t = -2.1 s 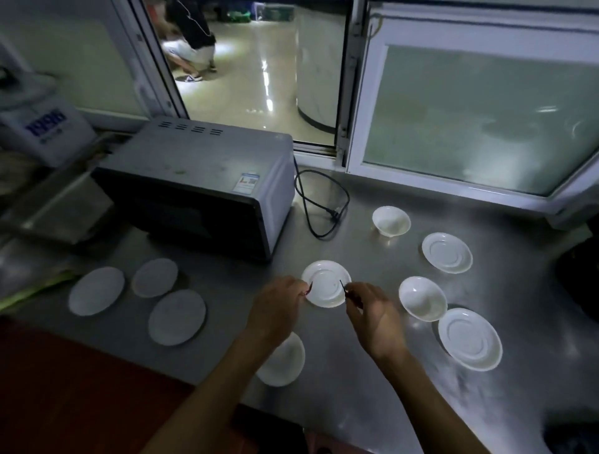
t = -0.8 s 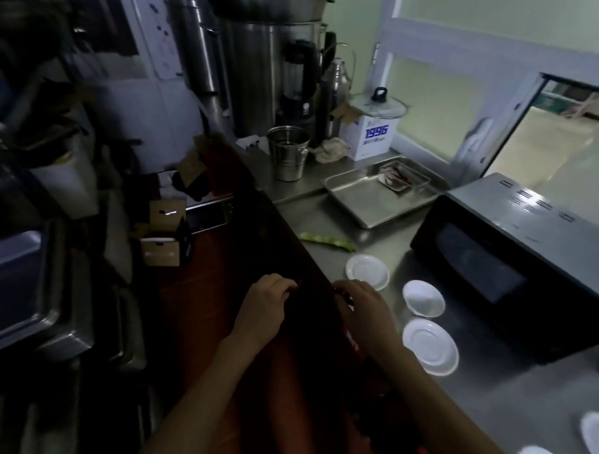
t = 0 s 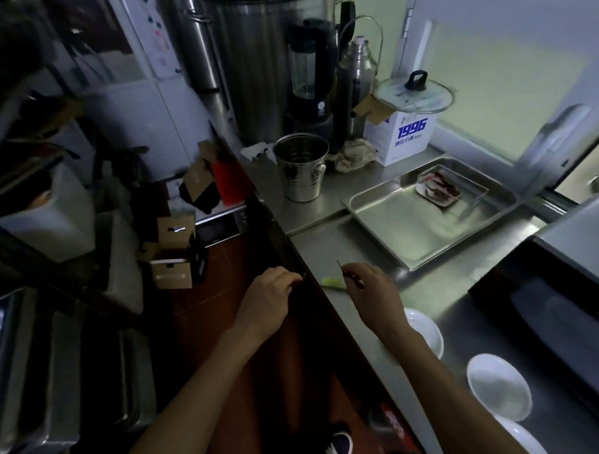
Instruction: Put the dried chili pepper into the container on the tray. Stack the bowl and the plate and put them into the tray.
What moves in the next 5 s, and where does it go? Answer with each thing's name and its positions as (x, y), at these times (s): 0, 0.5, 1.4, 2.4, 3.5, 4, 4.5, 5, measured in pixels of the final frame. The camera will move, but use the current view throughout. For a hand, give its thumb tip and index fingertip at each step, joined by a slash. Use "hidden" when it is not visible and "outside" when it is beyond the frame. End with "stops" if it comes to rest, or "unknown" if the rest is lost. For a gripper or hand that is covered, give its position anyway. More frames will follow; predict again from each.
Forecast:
dried red chili pepper: (299, 280) (353, 234) (423, 174) (438, 181) hidden hidden hidden hidden
dried red chili pepper: (353, 278) (408, 242) (441, 195) (453, 181) hidden hidden hidden hidden
left hand: (288, 288)/(299, 278) (344, 238)/(352, 234) (417, 173)/(426, 173) (433, 179)/(438, 179) (435, 201)/(443, 199) (427, 271)/(441, 269) (456, 407)/(482, 413) (487, 435)/(520, 438)
right hand: (349, 281)/(344, 274) (403, 244)/(398, 237) (437, 195)/(437, 191) (454, 181)/(454, 178) (453, 211)/(462, 206) (442, 308)/(458, 303) outside outside

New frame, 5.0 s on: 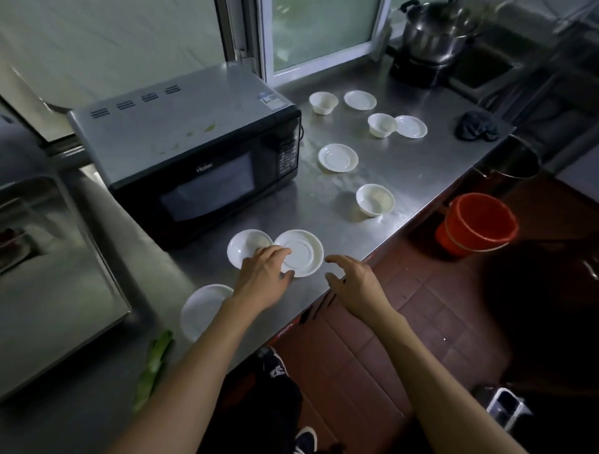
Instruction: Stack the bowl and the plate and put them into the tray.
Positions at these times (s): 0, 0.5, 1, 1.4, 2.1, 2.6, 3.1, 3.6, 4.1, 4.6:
small white bowl: (248, 247) (258, 247) (274, 230) (317, 210) (325, 203) (263, 243) (132, 374) (42, 402) (10, 358) (3, 311)
small white bowl: (374, 200) (374, 200) (374, 200) (374, 200) (357, 202) (293, 215) (181, 306) (92, 328) (55, 301) (48, 274)
left hand: (291, 271)/(288, 250) (269, 262)/(258, 230) (286, 246)/(275, 212) (330, 223)/(321, 193) (345, 210)/(328, 185) (289, 251)/(261, 224) (169, 377)/(117, 351) (80, 399)/(16, 382) (40, 353)/outside (21, 311)/outside
right hand: (327, 275)/(326, 259) (295, 255)/(293, 243) (312, 237)/(310, 227) (360, 216)/(359, 200) (354, 204)/(353, 183) (291, 227)/(283, 196) (172, 342)/(151, 297) (76, 367)/(51, 321) (31, 333)/(18, 289) (20, 299)/(19, 259)

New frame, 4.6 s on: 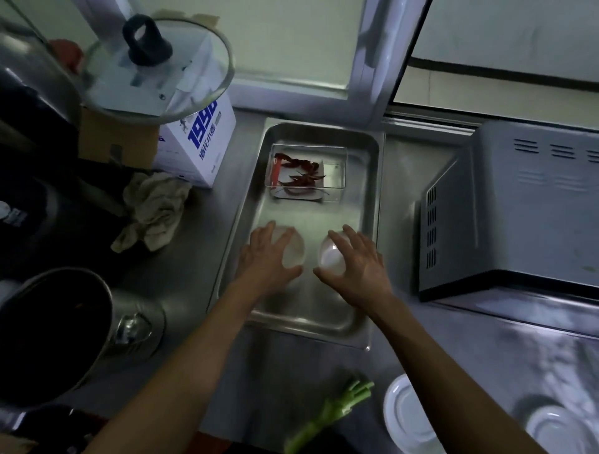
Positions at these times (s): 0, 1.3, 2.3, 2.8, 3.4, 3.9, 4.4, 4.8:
small white bowl: (286, 248) (274, 211) (265, 214) hidden hidden hidden hidden hidden
small white bowl: (336, 254) (306, 207) (275, 211) (284, 209) (284, 209) (284, 209) (284, 209) hidden
left hand: (301, 268)/(290, 225) (274, 223)/(269, 193) (245, 204)/(246, 198) (253, 243)/(253, 223) (316, 327)/(317, 294) (413, 430)/(419, 388) outside outside
right hand: (316, 271)/(334, 230) (286, 217)/(299, 185) (256, 223)/(264, 193) (286, 243)/(290, 216) (360, 330)/(367, 294) outside/(486, 440) outside outside

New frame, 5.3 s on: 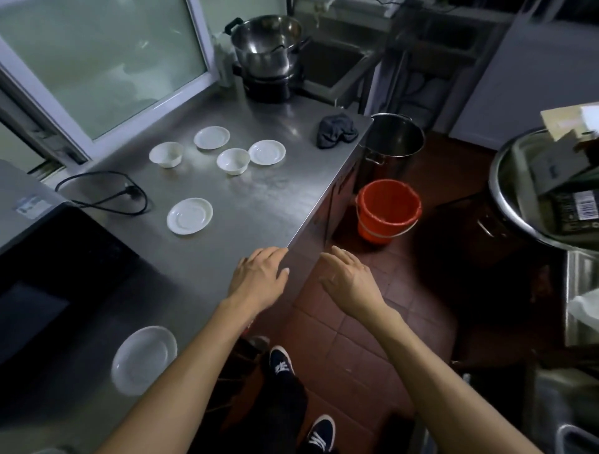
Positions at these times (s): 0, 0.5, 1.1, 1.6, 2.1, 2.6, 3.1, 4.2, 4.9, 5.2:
small white bowl: (233, 162) (233, 162) (233, 162) (230, 163) (215, 161) (209, 161) (218, 163) (186, 204) (84, 415) outside
small white bowl: (166, 154) (166, 154) (166, 154) (166, 154) (166, 154) (168, 154) (175, 157) (163, 235) outside outside
left hand: (285, 268)/(284, 247) (266, 207)/(263, 193) (221, 185)/(213, 178) (208, 169)/(200, 166) (187, 155)/(178, 152) (184, 154)/(165, 144) (193, 159)/(170, 147) (189, 229)/(147, 222) outside outside
right hand: (324, 281)/(323, 254) (296, 205)/(295, 187) (244, 177)/(240, 158) (228, 174)/(216, 154) (211, 170)/(201, 153) (205, 171)/(194, 152) (215, 173)/(203, 155) (196, 218)/(168, 199) (111, 440)/(44, 439) outside

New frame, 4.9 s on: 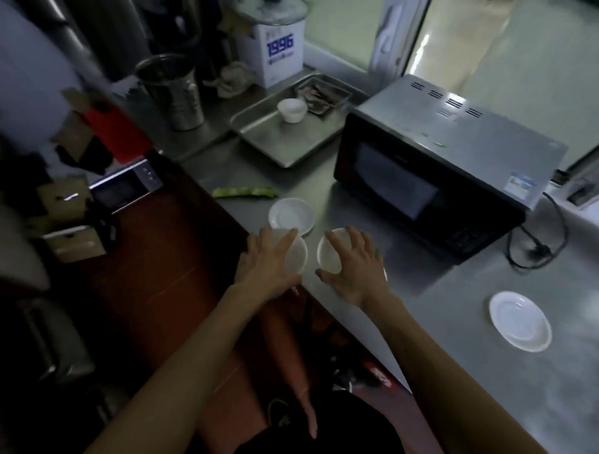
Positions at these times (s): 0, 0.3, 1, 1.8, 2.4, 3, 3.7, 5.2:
small white bowl: (337, 251) (292, 230) (296, 162) (302, 120) (310, 102) (316, 105) (303, 96) (296, 107)
small white bowl: (286, 251) (243, 236) (253, 163) (272, 111) (296, 96) (298, 102) (290, 96) hidden
left hand: (302, 274)/(295, 227) (259, 256)/(248, 214) (265, 180)/(257, 146) (278, 125)/(280, 103) (299, 108)/(304, 90) (301, 113)/(305, 102) (282, 101)/(285, 91) (284, 112)/(291, 104)
right hand: (317, 270)/(330, 231) (277, 250)/(285, 212) (280, 177)/(292, 151) (287, 129)/(303, 110) (294, 107)/(313, 93) (301, 108)/(320, 96) (289, 102)/(304, 87) (299, 123)/(310, 113)

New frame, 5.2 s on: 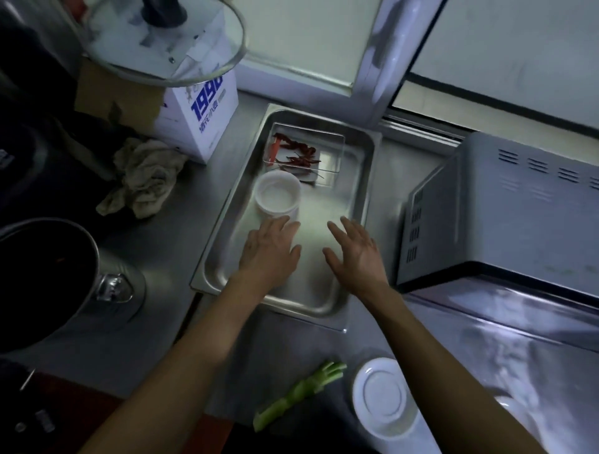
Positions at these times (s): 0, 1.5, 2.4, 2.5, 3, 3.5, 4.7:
small white plate: (385, 398) (378, 383) (434, 395) (435, 399) (433, 404) (374, 362) (304, 259)
small white plate: (518, 417) (518, 417) (510, 437) (510, 437) (511, 438) (464, 393) (352, 298)
left hand: (298, 245)/(296, 220) (406, 441)/(415, 372) outside/(484, 395) outside/(487, 402) outside/(489, 405) (421, 430)/(414, 351) (327, 289)/(322, 238)
right hand: (326, 251)/(332, 223) (452, 428)/(453, 401) outside/(516, 407) outside/(513, 403) outside/(506, 403) (438, 432)/(468, 362) (325, 331)/(357, 271)

